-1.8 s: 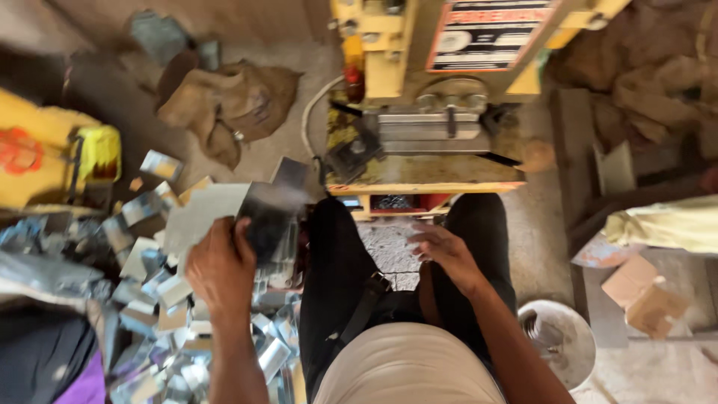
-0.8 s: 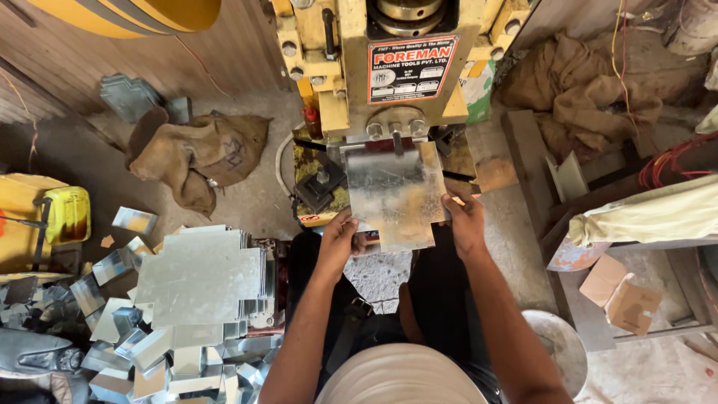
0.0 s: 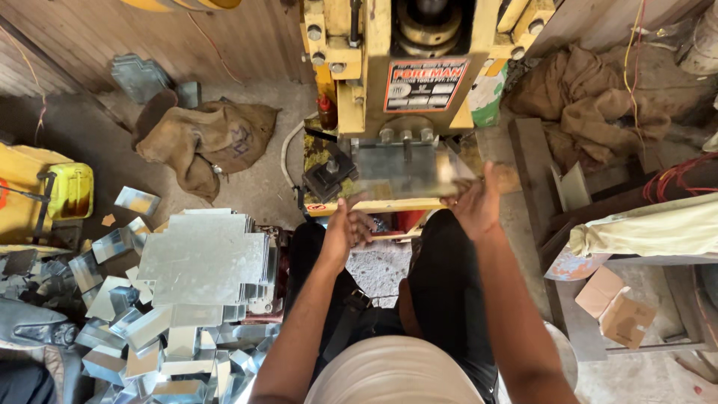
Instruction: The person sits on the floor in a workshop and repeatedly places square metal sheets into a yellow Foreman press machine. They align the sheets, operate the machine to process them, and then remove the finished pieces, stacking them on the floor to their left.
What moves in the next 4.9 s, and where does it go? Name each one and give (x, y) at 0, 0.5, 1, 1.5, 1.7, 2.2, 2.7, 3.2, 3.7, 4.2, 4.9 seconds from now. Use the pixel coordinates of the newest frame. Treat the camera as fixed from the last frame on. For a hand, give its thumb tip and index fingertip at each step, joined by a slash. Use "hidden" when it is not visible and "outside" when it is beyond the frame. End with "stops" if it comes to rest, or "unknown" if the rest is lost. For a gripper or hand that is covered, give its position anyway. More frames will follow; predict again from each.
notched square metal sheet: (406, 180) (402, 185) (407, 184) (400, 185) (403, 185) (424, 179) (401, 176) (402, 158) (418, 203) (406, 167) (404, 158)
left hand: (339, 198)/(362, 195) (388, 224)/(382, 206) (366, 216)/(372, 219) (347, 214)/(360, 224) (339, 212)/(358, 214) (365, 213)/(383, 209) (370, 210)/(367, 196) (395, 218)/(395, 215) (395, 221)/(401, 234) (381, 208)/(356, 182) (369, 189)/(354, 169)
right hand: (491, 166)/(454, 175) (416, 317)/(397, 308) (453, 221)/(457, 199) (470, 204)/(444, 200) (480, 203)/(448, 202) (454, 187)/(452, 174) (415, 210)/(409, 214) (421, 211)/(413, 214) (478, 199)/(440, 197) (426, 199)/(452, 170) (429, 186)/(448, 166)

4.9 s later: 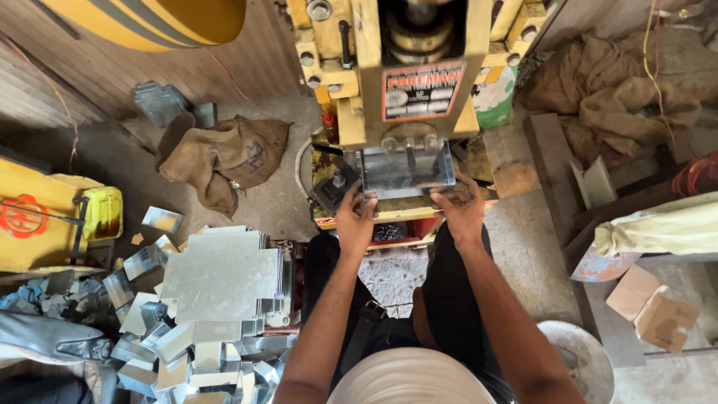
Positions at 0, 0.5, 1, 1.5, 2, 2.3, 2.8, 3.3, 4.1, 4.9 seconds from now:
notched square metal sheet: (407, 169) (420, 176) (374, 222) hidden hidden hidden hidden hidden hidden hidden
notched square metal sheet: (220, 282) (220, 282) (220, 282) (212, 303) (195, 302) (252, 251) (411, 210) (410, 199) stops
left hand: (374, 202)/(359, 182) (377, 221)/(375, 194) (373, 293)/(377, 278) (255, 258)/(226, 249) (171, 323)/(157, 334) (229, 272)/(215, 269) (380, 242)/(372, 223) (370, 219)/(371, 212) (363, 230)/(375, 218) (377, 229)/(379, 227)
right hand: (434, 196)/(453, 176) (461, 194)/(469, 178) (430, 230)/(422, 218) (368, 278)/(356, 281) (410, 259)/(398, 258) (401, 265)/(392, 246) (459, 237)/(455, 227) (467, 211)/(461, 198) (458, 198)/(454, 188) (459, 229)/(462, 207)

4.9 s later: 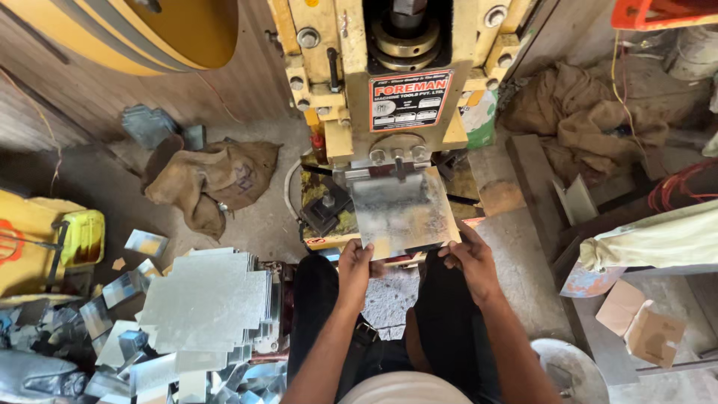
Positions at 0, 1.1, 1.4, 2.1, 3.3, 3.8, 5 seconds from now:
notched square metal sheet: (402, 210) (406, 205) (404, 210) (397, 202) (401, 196) (396, 183) (409, 220)
left hand: (370, 244)/(372, 243) (351, 236)/(376, 238) (375, 243)/(373, 231) (381, 271)/(393, 266) (355, 230)/(366, 221) (362, 218)/(352, 198) (380, 304)/(379, 291)
right hand: (450, 242)/(452, 220) (453, 214)/(445, 205) (419, 247)/(415, 237) (411, 235)/(409, 239) (430, 221)/(445, 189) (424, 211)/(447, 184) (445, 230)/(453, 222)

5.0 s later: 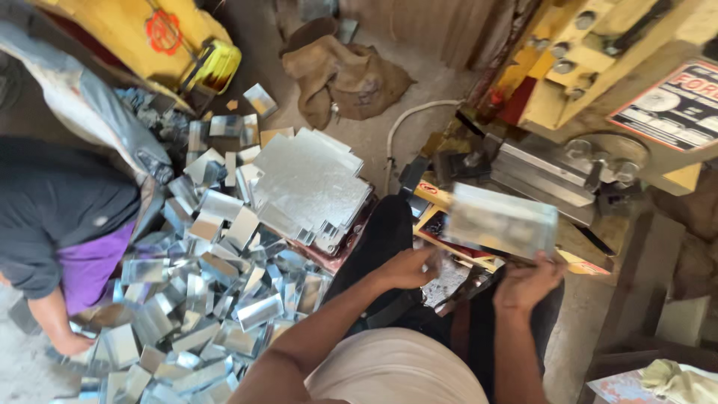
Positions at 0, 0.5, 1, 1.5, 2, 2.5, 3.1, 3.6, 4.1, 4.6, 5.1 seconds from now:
notched square metal sheet: (503, 222) (218, 232) stops
notched square metal sheet: (309, 185) (280, 192) (236, 213) (285, 140) (498, 218) (516, 209) (521, 208) (529, 202) (529, 243) (516, 253) (515, 217)
left hand: (433, 274)/(439, 263) (353, 177)/(344, 158) (238, 214)/(211, 233) (269, 167)/(246, 164) (444, 197)/(438, 182) (455, 213)/(456, 211) (446, 190)/(454, 204) (450, 186)/(468, 208) (459, 216)/(464, 206) (461, 243)/(453, 238) (453, 224)/(458, 226)
right hand: (541, 251)/(552, 250) (416, 234)/(409, 226) (465, 242)/(458, 237) (466, 252)/(459, 245) (505, 271)/(508, 254) (536, 256)/(550, 240) (592, 258)/(558, 231) (576, 226)/(562, 216) (582, 288)/(578, 277) (520, 279)/(553, 280) (549, 267)/(545, 249)

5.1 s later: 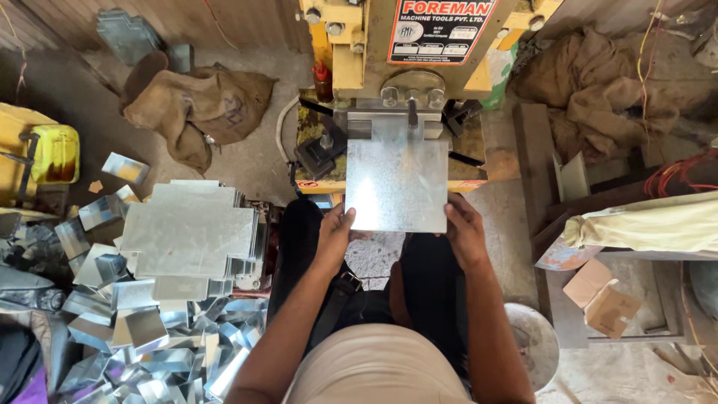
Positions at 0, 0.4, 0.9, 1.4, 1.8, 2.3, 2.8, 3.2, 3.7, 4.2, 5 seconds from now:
notched square metal sheet: (396, 182) (397, 176) (396, 161) (400, 156) (410, 155) (401, 149) (396, 151) (410, 140) (401, 168) (374, 192) (368, 181)
left hand: (355, 212)/(363, 209) (358, 213)/(363, 206) (343, 188)/(357, 197) (336, 185)/(362, 192) (353, 182)/(384, 188) (366, 184)/(366, 181) (361, 205)/(369, 206) (397, 192)/(385, 178) (392, 190)/(403, 209) (332, 195)/(361, 206) (338, 230)/(320, 206)
right hand: (448, 208)/(440, 193) (449, 195)/(441, 184) (462, 180)/(444, 169) (479, 174)/(451, 168) (461, 165)/(459, 165) (416, 194)/(408, 193) (411, 188)/(405, 194) (432, 195)/(416, 205) (469, 195)/(435, 191) (433, 186)/(416, 184) (404, 213)/(424, 189)

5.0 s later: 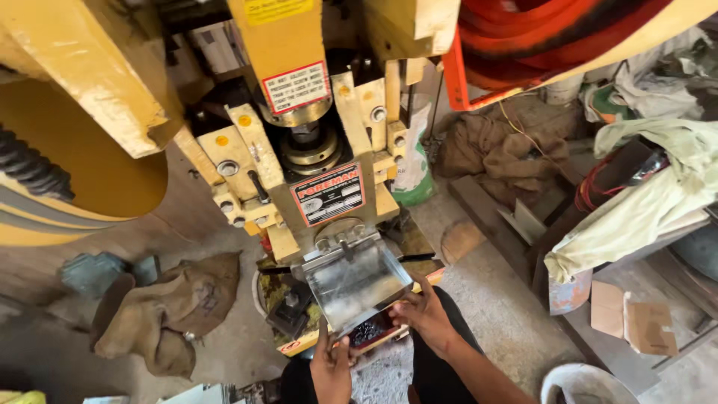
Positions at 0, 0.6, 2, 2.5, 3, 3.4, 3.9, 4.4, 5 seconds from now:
notched square metal sheet: (357, 283) (362, 249) (386, 276) hidden hidden hidden hidden hidden hidden
notched square metal sheet: outside outside outside outside outside (261, 349) (369, 285) (354, 276) (360, 264)
left hand: (345, 339)/(322, 320) (337, 288)/(324, 271) (405, 338)/(406, 327) (226, 375)/(188, 380) outside (244, 368)/(222, 365) (356, 324)/(357, 318) (339, 301)/(344, 306) (307, 292)/(329, 272)
right hand: (398, 301)/(409, 271) (395, 265)/(402, 241) (433, 288)/(438, 258) (326, 394)/(315, 391) (375, 341)/(365, 341) (386, 351)/(374, 312) (425, 291)/(420, 274) (418, 261)/(414, 245) (412, 233)/(403, 233)

